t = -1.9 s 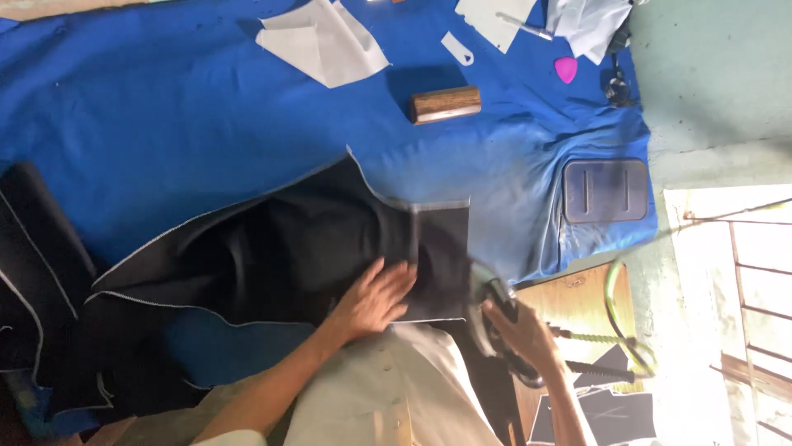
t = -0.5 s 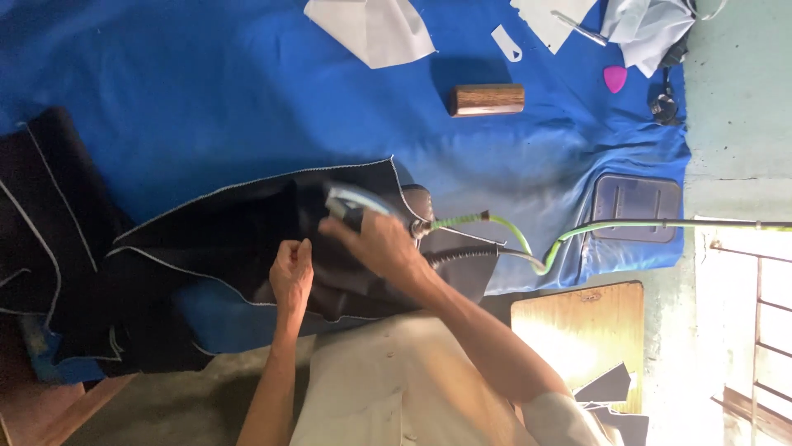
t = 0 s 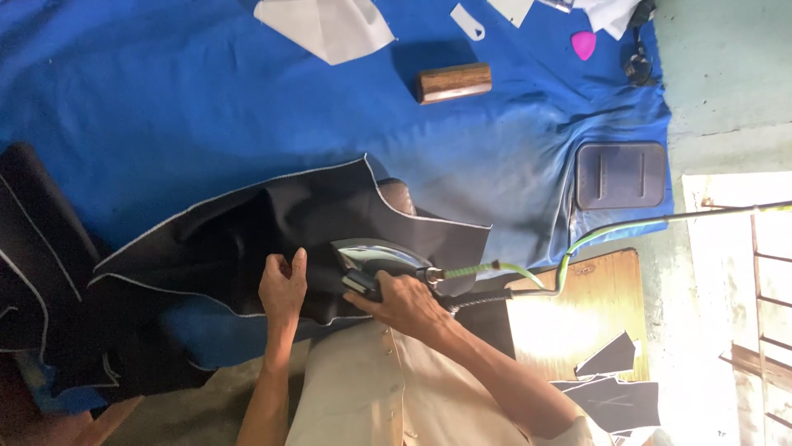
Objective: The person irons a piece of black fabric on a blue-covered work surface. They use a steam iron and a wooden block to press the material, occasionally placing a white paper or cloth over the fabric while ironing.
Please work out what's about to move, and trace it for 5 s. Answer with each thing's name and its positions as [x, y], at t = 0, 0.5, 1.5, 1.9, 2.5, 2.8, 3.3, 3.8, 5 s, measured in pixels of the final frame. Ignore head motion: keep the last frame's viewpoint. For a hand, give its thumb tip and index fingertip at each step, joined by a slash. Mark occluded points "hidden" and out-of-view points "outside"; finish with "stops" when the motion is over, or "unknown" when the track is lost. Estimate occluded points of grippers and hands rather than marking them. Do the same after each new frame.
steam iron: [384, 268] [458, 300] [347, 211] [349, 215] [430, 253] [526, 221] [536, 204] [536, 193] [536, 193]
black fabric piece with white edging: [291, 238] [298, 259] [285, 267] [284, 269] [294, 268] [307, 274] [231, 197] [239, 208] [252, 213]
left hand: [300, 253]/[290, 261] [303, 289]/[299, 309] [304, 297]/[296, 309] [302, 293]/[295, 303] [275, 248]/[241, 233] [296, 230]/[276, 228] [307, 210]/[302, 181] [369, 203]/[353, 170] [385, 242]/[395, 216]
right hand: [348, 301]/[382, 296] [432, 297]/[462, 311] [312, 179]/[347, 208] [315, 189]/[350, 213] [420, 214]/[435, 237] [540, 190]/[538, 223] [550, 157]/[562, 187] [458, 202]/[455, 191] [485, 186]/[509, 169]

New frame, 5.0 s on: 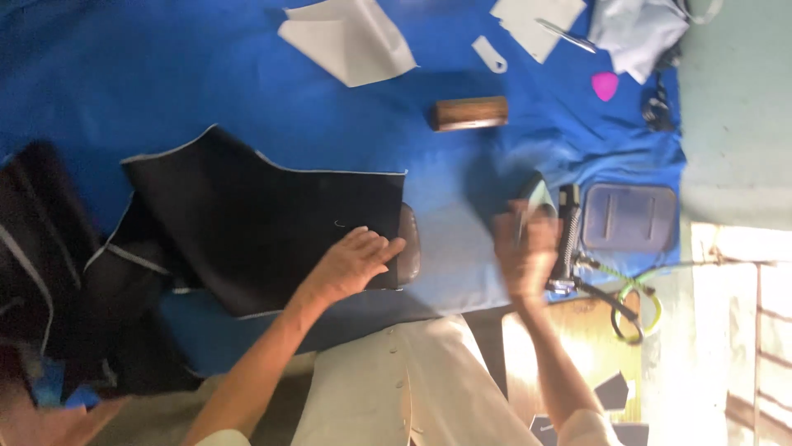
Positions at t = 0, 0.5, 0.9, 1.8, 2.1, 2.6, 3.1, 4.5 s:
steam iron: [548, 229] [539, 231] [439, 292] [378, 265] [375, 270] [360, 254] [364, 254] [374, 255]
black fabric piece with white edging: [260, 225] [248, 211] stops
left hand: [388, 266]/[400, 242] [387, 269]/[397, 242] [384, 278]/[389, 227] [367, 226]/[357, 207] [367, 222]/[357, 207] [318, 192]/[315, 184] [296, 237]/[291, 247] [454, 133]/[483, 93]
right hand: [493, 220]/[518, 207] [561, 197]/[550, 214] [425, 317]/[449, 299] [346, 293]/[381, 294] [339, 303]/[374, 295] [323, 288]/[361, 278] [334, 291]/[373, 276] [326, 279]/[338, 276]

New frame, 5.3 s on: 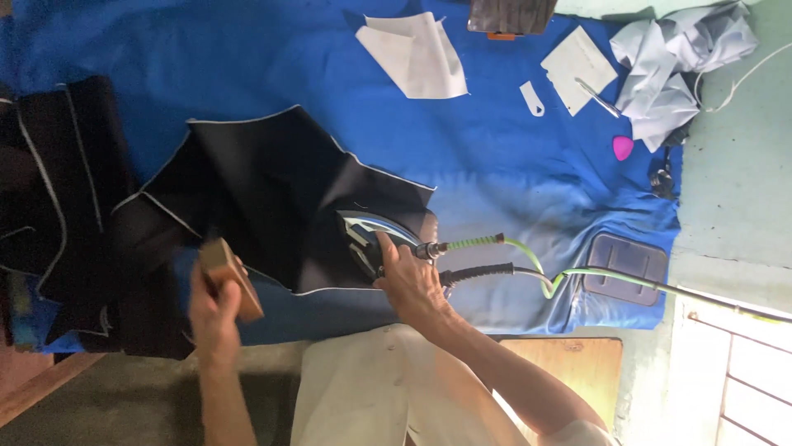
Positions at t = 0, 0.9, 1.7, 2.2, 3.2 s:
steam iron: [381, 242] [410, 272] [380, 241] [376, 242] [431, 242]
wooden block: [231, 280] [297, 273] [298, 256] [289, 267] [378, 236]
left hand: [238, 281]/[223, 253] [309, 284]/[283, 249] [305, 274]/[279, 240] [299, 286]/[271, 252] [386, 258]/[388, 231]
right hand: [378, 288]/[381, 230] [377, 309]/[403, 295] [340, 271]/[371, 268] [335, 260]/[363, 260] [427, 212]/[440, 234]

